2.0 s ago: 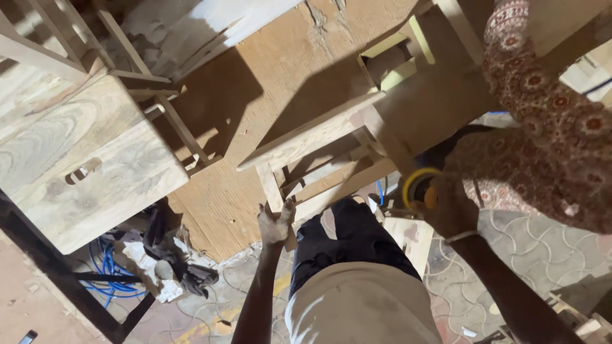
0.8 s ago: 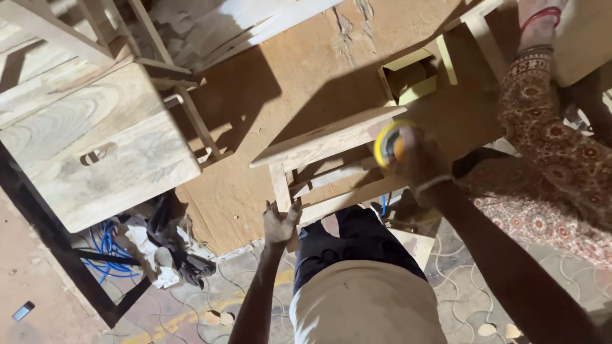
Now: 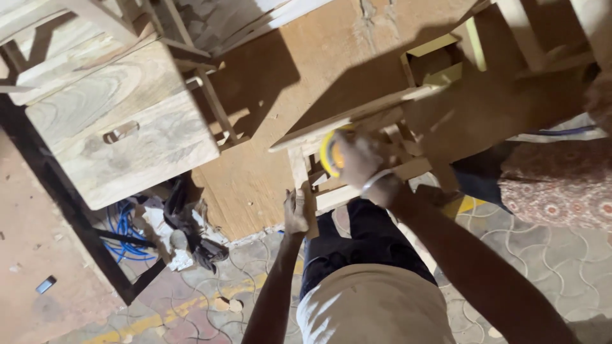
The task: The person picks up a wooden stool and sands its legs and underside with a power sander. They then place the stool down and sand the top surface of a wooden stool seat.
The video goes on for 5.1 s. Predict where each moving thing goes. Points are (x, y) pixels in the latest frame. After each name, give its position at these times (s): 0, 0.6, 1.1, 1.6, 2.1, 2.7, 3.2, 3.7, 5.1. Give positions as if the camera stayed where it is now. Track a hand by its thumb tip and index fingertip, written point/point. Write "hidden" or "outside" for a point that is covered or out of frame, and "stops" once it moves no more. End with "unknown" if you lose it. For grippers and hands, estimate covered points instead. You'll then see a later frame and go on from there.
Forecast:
yellow and orange power sander: (340, 153) (389, 138) (295, 169) (303, 197) (382, 141) (448, 180) (323, 199) (371, 188) (402, 81)
left hand: (301, 191)/(310, 188) (302, 198)/(304, 187) (281, 197)/(306, 181) (255, 204)/(285, 181) (311, 193)/(297, 191) (301, 188)/(290, 189) (288, 189)/(295, 179) (299, 192)/(295, 182) (308, 188)/(295, 186)
right hand: (337, 170)/(335, 134) (384, 149)/(404, 103) (294, 184)/(287, 155) (301, 212)/(286, 194) (380, 159)/(384, 121) (441, 191)/(462, 167) (320, 202)/(321, 179) (357, 206)/(375, 187) (390, 91)/(403, 54)

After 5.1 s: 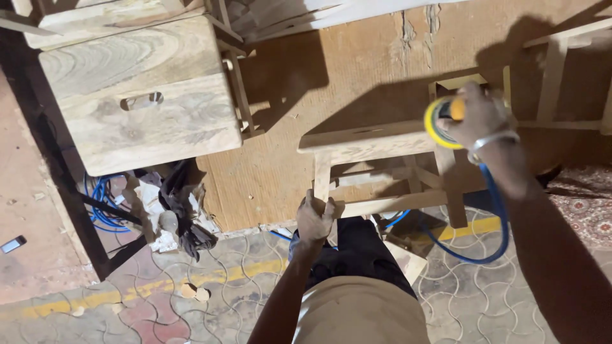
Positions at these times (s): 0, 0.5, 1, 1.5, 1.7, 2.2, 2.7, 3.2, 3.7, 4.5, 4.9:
small wooden stool: (384, 172) (377, 169) (371, 175) (374, 175) (381, 175) (386, 170) (393, 173) (393, 175) (395, 174) (419, 175) (392, 193)
yellow and orange power sander: (449, 118) (312, 140) (479, 135) (424, 215) (411, 202) (401, 180) (360, 184) (350, 205) (329, 202) (344, 161) (422, 246)
left hand: (330, 199)/(316, 194) (328, 202)/(309, 191) (320, 204)/(303, 192) (325, 202)/(315, 195) (331, 202)/(320, 199) (331, 199)/(312, 188) (335, 206)/(329, 194) (337, 201)/(326, 199) (336, 207)/(318, 194) (383, 202)/(369, 182) (472, 199)/(452, 186)
right hand: (436, 126)/(457, 94) (314, 160)/(303, 135) (473, 140)/(488, 120) (421, 212)/(435, 197) (402, 205)/(413, 197) (394, 181)/(398, 172) (351, 187)/(359, 177) (357, 206)/(358, 192) (316, 215)/(320, 200) (358, 179)/(365, 166) (427, 258)/(437, 247)

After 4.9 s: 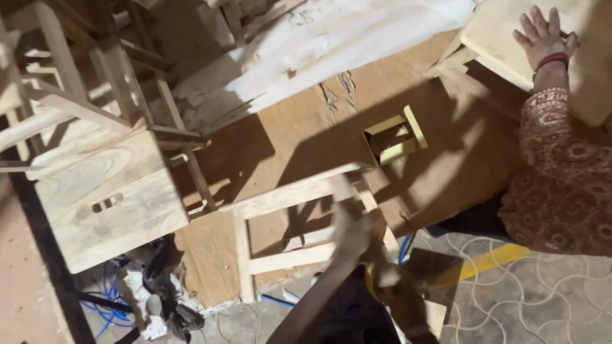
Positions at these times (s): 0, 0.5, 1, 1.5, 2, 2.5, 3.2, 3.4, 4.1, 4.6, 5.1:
small wooden stool: (301, 225) (302, 222) (310, 213) (310, 212) (318, 211) (320, 209) (315, 213) (322, 210) (309, 199) (327, 217) (327, 217)
yellow and orange power sander: (382, 277) (382, 224) (252, 226) (283, 205) (279, 207) (327, 188) (354, 206) (348, 234) (256, 263) (297, 269) (336, 242)
left hand: (373, 213)/(356, 206) (261, 230)/(266, 232) (295, 251)/(259, 249) (295, 247)/(258, 243) (292, 248)/(270, 238) (293, 250)/(264, 245) (287, 247)/(258, 238) (292, 245)/(269, 241) (295, 245)/(273, 234) (297, 248)/(281, 240) (297, 251)/(274, 245)
right hand: (390, 289)/(397, 274) (380, 239)/(402, 197) (254, 238)/(246, 205) (281, 216)/(279, 176) (286, 216)/(276, 174) (324, 199)/(327, 162) (349, 222)/(354, 186) (346, 255)/(342, 217) (258, 286)/(243, 250) (302, 282)/(295, 248) (325, 254)/(331, 218)

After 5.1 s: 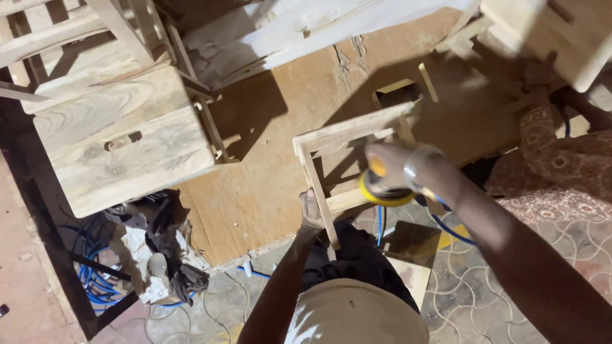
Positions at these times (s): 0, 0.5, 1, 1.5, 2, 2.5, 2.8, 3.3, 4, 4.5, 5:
small wooden stool: (363, 164) (355, 169) (354, 170) (350, 166) (359, 169) (356, 165) (350, 164) (356, 165) (359, 158) (370, 152) (364, 160)
yellow and orange power sander: (384, 182) (390, 206) (431, 125) (425, 137) (359, 84) (279, 118) (323, 98) (293, 122) (448, 133) (386, 192) (332, 223)
left hand: (329, 199)/(311, 191) (307, 195)/(321, 190) (309, 185)/(323, 181) (303, 189)/(313, 195) (307, 196)/(319, 198) (297, 187)/(319, 196) (294, 188)/(316, 197) (297, 187)/(317, 195) (296, 182)/(309, 175) (328, 177)/(300, 150) (329, 183)/(304, 154)
right hand: (376, 191)/(376, 160) (385, 222)/(389, 210) (426, 134)/(441, 107) (422, 156)/(438, 119) (357, 103)/(350, 82) (293, 132)/(261, 109) (330, 124)/(316, 100) (290, 129)/(282, 108) (434, 142)/(466, 123) (385, 208)/(394, 197) (324, 235)/(321, 223)

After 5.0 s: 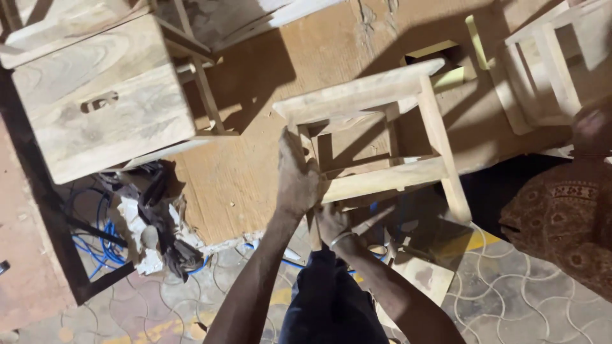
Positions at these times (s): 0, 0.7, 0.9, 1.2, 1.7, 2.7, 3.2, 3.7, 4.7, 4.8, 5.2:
small wooden stool: (365, 139) (361, 130) (357, 129) (367, 125) (321, 132) (320, 108) stops
yellow and orange power sander: (328, 205) (338, 166) (358, 163) (359, 169) (422, 233) (322, 137) (278, 173) (284, 156) (386, 119) (387, 116) (346, 129)
left hand: (311, 162)/(285, 125) (305, 154)/(274, 115) (297, 149)/(272, 112) (335, 146)/(297, 99) (410, 101)/(405, 110) (243, 212)/(218, 194) (264, 156)/(275, 147) (258, 142)/(270, 140) (396, 121)/(401, 113) (399, 112)/(404, 105) (342, 102)/(351, 103)
right hand: (318, 216)/(315, 203) (340, 187)/(340, 167) (355, 181)/(358, 160) (356, 188)/(361, 165) (418, 245)/(440, 224) (316, 151)/(324, 113) (262, 181)/(260, 175) (277, 184)/(282, 174) (371, 137)/(382, 122) (373, 134)/(384, 119) (337, 167)/(344, 144)

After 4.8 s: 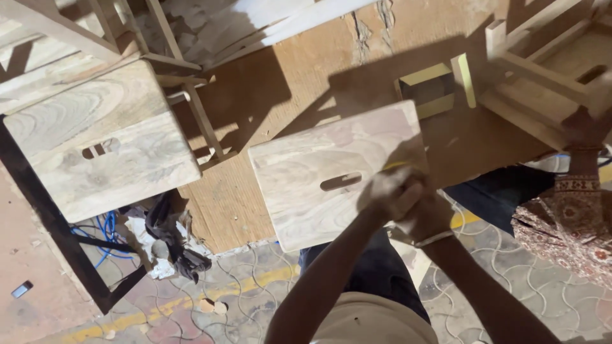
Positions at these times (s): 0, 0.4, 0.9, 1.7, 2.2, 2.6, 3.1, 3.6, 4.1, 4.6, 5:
yellow and orange power sander: (402, 181) (362, 190) (408, 168) (404, 192) (403, 205) (412, 127) (384, 111) (317, 127) (410, 121) (374, 132) (323, 130)
left hand: (416, 187)/(420, 178) (365, 186)/(372, 184) (285, 177)/(258, 157) (296, 172)/(269, 149) (292, 170)/(264, 148) (294, 169)/(267, 146) (295, 169)/(269, 145) (308, 150)/(281, 124) (414, 126)/(422, 118) (376, 133)/(381, 124) (318, 127)/(320, 116)
right hand: (389, 198)/(398, 182) (356, 227)/(361, 206) (398, 179)/(421, 159) (390, 206)/(414, 181) (392, 219)/(410, 192) (400, 148)/(420, 118) (376, 123)/(396, 89) (324, 136)/(327, 112) (395, 138)/(397, 125) (370, 164)/(378, 158) (322, 153)/(326, 151)

